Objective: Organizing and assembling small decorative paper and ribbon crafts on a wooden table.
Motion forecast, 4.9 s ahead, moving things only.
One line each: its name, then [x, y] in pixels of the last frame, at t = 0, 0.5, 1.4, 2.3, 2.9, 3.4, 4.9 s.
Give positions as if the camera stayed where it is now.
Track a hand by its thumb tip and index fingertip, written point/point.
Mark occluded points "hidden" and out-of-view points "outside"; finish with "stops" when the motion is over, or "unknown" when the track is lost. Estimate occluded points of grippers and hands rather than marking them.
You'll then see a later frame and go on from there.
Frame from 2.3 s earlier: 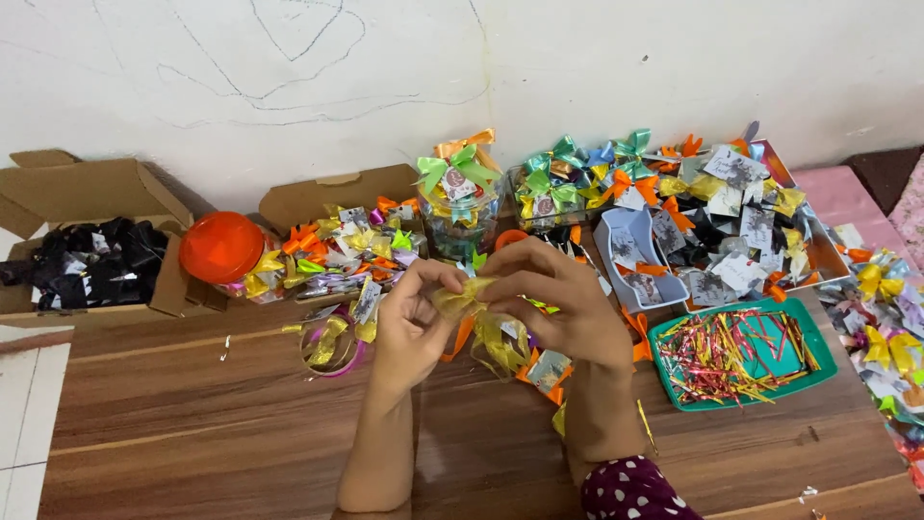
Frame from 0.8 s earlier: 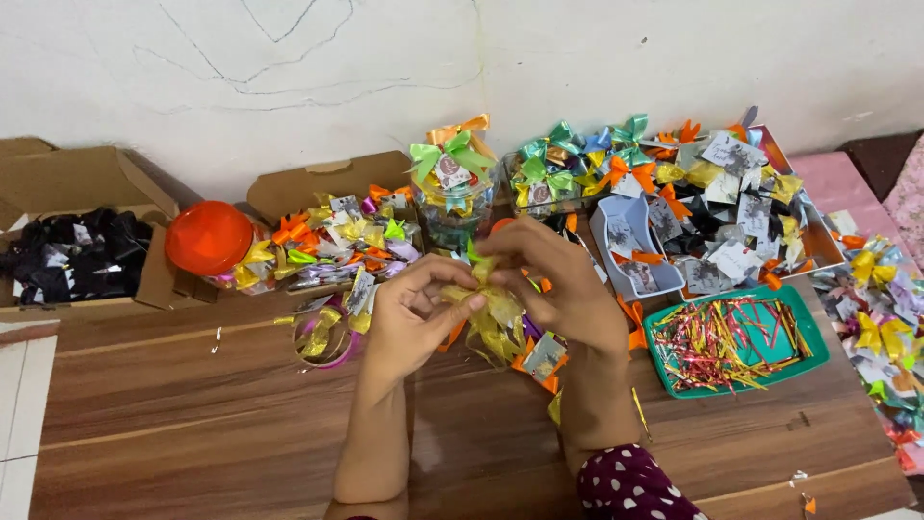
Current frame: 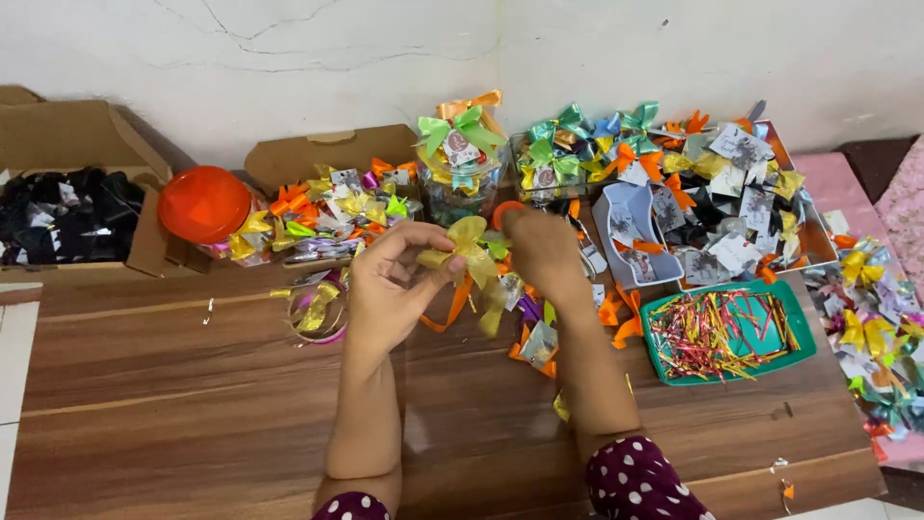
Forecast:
sheer gold ribbon bow: [468, 251] [467, 245] [483, 262] [492, 250] [489, 249] [482, 243] [495, 281]
left hand: [463, 261]/[452, 245] [461, 259]/[450, 244] [448, 260]/[459, 258] [488, 259]/[483, 235] [470, 254]/[473, 251] [469, 245]/[467, 245] [497, 274]/[493, 274]
right hand: [517, 255]/[514, 239] [444, 260]/[467, 262] [533, 258]/[527, 244] [493, 246]/[490, 240] [529, 237]/[524, 228] [526, 249]/[515, 238] [494, 259]/[487, 266]

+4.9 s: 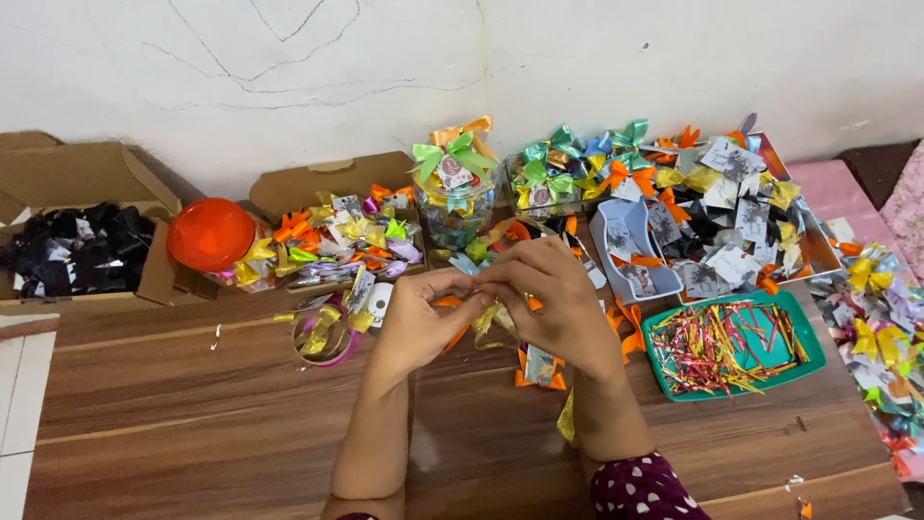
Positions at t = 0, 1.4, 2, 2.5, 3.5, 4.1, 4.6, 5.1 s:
sheer gold ribbon bow: [487, 300] [476, 256] [477, 255] [481, 262] [489, 292] [484, 290] [492, 299] [500, 299]
left hand: [489, 293]/[486, 293] [453, 257]/[449, 253] [447, 258]/[444, 249] [455, 266]/[450, 259] [474, 277]/[474, 266] [477, 281]/[470, 271] [494, 286]/[493, 281] [495, 292]/[491, 287]
right hand: [484, 279]/[477, 286] [462, 278]/[508, 235] [468, 289]/[514, 227] [481, 303]/[483, 290] [498, 271]/[479, 287] [503, 267]/[474, 285] [506, 269]/[495, 288] [506, 288]/[500, 290]

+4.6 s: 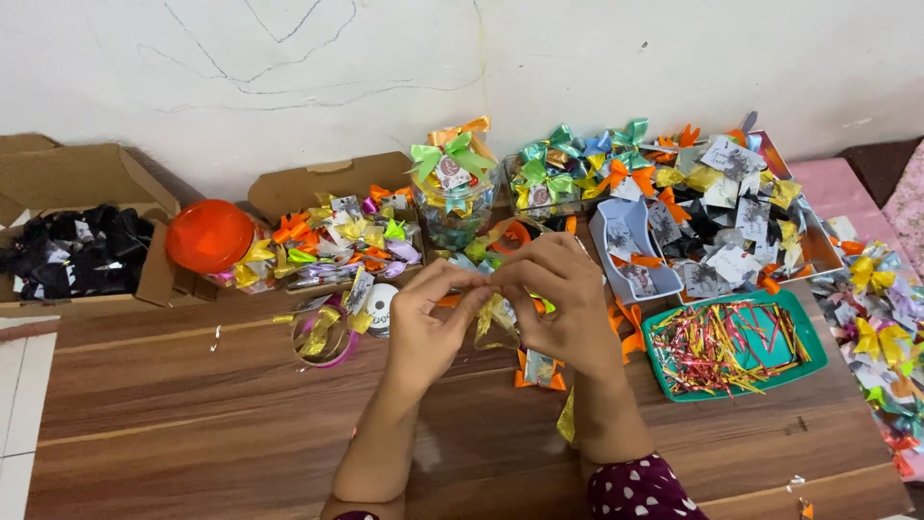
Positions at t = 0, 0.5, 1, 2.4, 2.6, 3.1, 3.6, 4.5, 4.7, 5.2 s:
sheer gold ribbon bow: [489, 300] [497, 301] [496, 302] [499, 299] [496, 299] [492, 276] [482, 267] [481, 270] [481, 266] [472, 277]
left hand: [491, 288]/[490, 282] [492, 294]/[488, 288] [489, 290]/[488, 286] [513, 317]/[509, 317] [507, 309]/[505, 305] [474, 283]/[464, 273] [464, 277]/[461, 270] [453, 286]/[453, 280] stops
right hand: [503, 271]/[491, 290] [503, 290]/[496, 292] [504, 289]/[493, 304] [520, 282]/[516, 295] [498, 294]/[492, 298] [521, 260]/[536, 235] [470, 315]/[479, 321] [506, 301]/[505, 294] [485, 336]/[479, 293] [498, 298]/[490, 305]

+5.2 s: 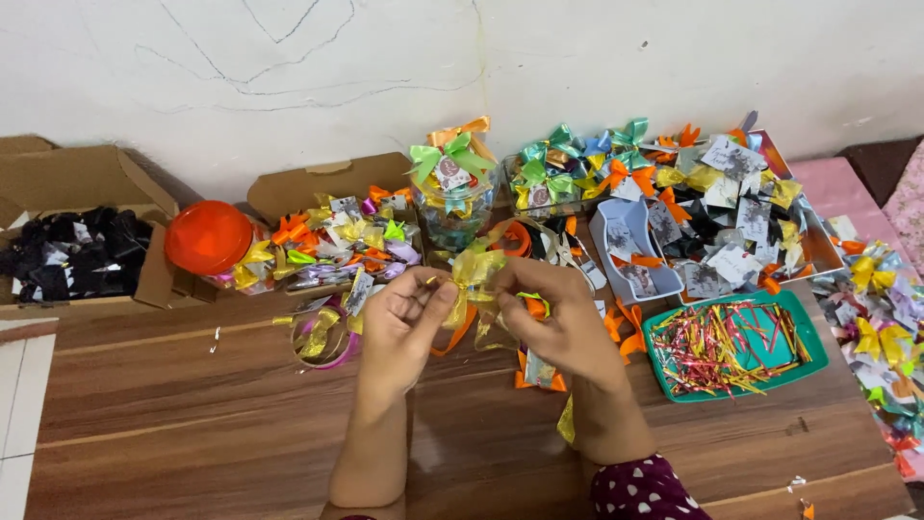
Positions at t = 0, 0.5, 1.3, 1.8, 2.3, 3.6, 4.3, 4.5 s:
sheer gold ribbon bow: [474, 277] [476, 263] [494, 316] [503, 316] [508, 318] [508, 295] [497, 290] [499, 290]
left hand: [451, 284]/[456, 281] [448, 281]/[454, 277] [500, 310]/[492, 316] [495, 323]/[494, 322] [498, 316]/[494, 317] [483, 289]/[486, 287] stops
right hand: [499, 298]/[492, 305] [476, 293]/[469, 291] [482, 293]/[479, 294] [519, 281]/[494, 276] [526, 288]/[495, 299] [519, 307]/[518, 260] [509, 288]/[496, 247] [512, 294]/[499, 246]

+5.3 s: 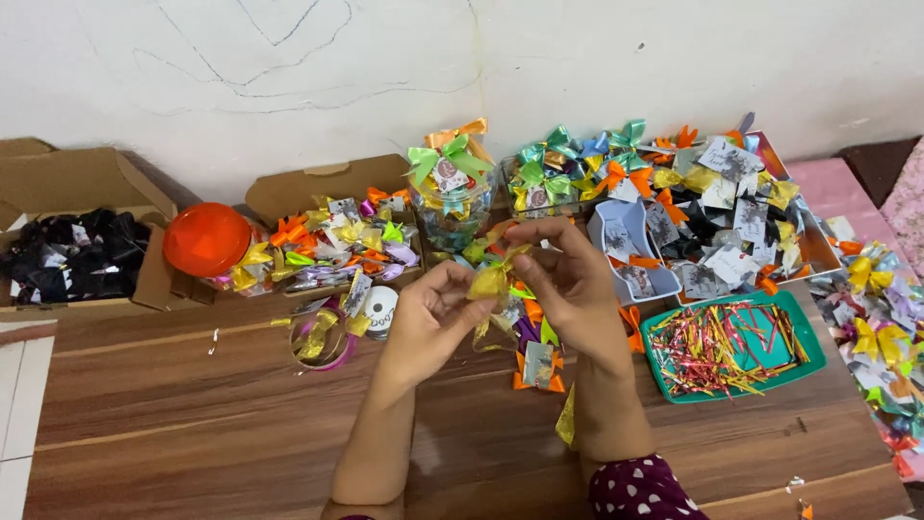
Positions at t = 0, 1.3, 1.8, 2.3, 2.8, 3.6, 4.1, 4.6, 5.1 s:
left hand: [494, 305]/[489, 285] [494, 300]/[475, 282] [471, 285]/[477, 291] [440, 274]/[469, 273] [492, 310]/[479, 267] [471, 287]/[457, 276] [465, 277]/[462, 269] [470, 274]/[468, 270] [477, 282]/[478, 279]
right hand: [516, 257]/[508, 232] [503, 280]/[495, 273] [498, 279]/[493, 275] [506, 279]/[509, 260] [511, 270]/[493, 269] [474, 307]/[492, 213] [482, 298]/[508, 194] [488, 303]/[497, 216] [490, 281]/[493, 229]

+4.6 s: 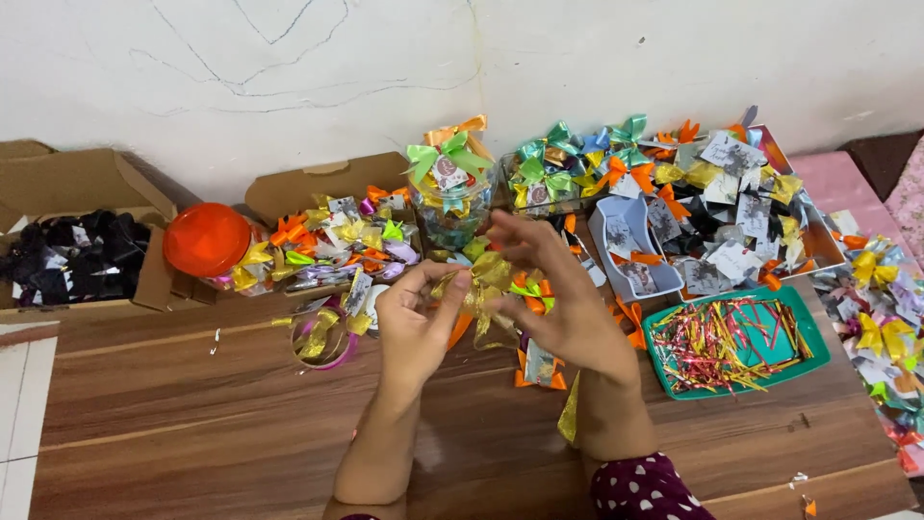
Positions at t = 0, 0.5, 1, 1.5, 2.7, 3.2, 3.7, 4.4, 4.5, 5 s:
sheer gold ribbon bow: [484, 280] [485, 288] [482, 281] [482, 280] [480, 279] [477, 270] [458, 262] [469, 274] [470, 274] [478, 278]
small printed photo tag: hidden hidden hidden hidden hidden hidden [511, 283] [474, 307] [475, 306] [479, 296]
left hand: [468, 274]/[466, 270] [475, 282]/[477, 279] [468, 279]/[468, 279] [463, 276]/[464, 277] [461, 281]/[461, 276] [454, 275]/[452, 270] [437, 266]/[436, 262] [452, 284]/[452, 284] [453, 283]/[452, 283] [460, 293]/[467, 283]
right hand: [486, 303]/[495, 215] [488, 281]/[491, 229] [478, 296]/[488, 231] [487, 301]/[492, 228] [647, 228]/[644, 220] [669, 199]/[675, 200] [533, 280]/[558, 236] [488, 299]/[482, 272] [490, 296]/[483, 269] [493, 281]/[493, 256]

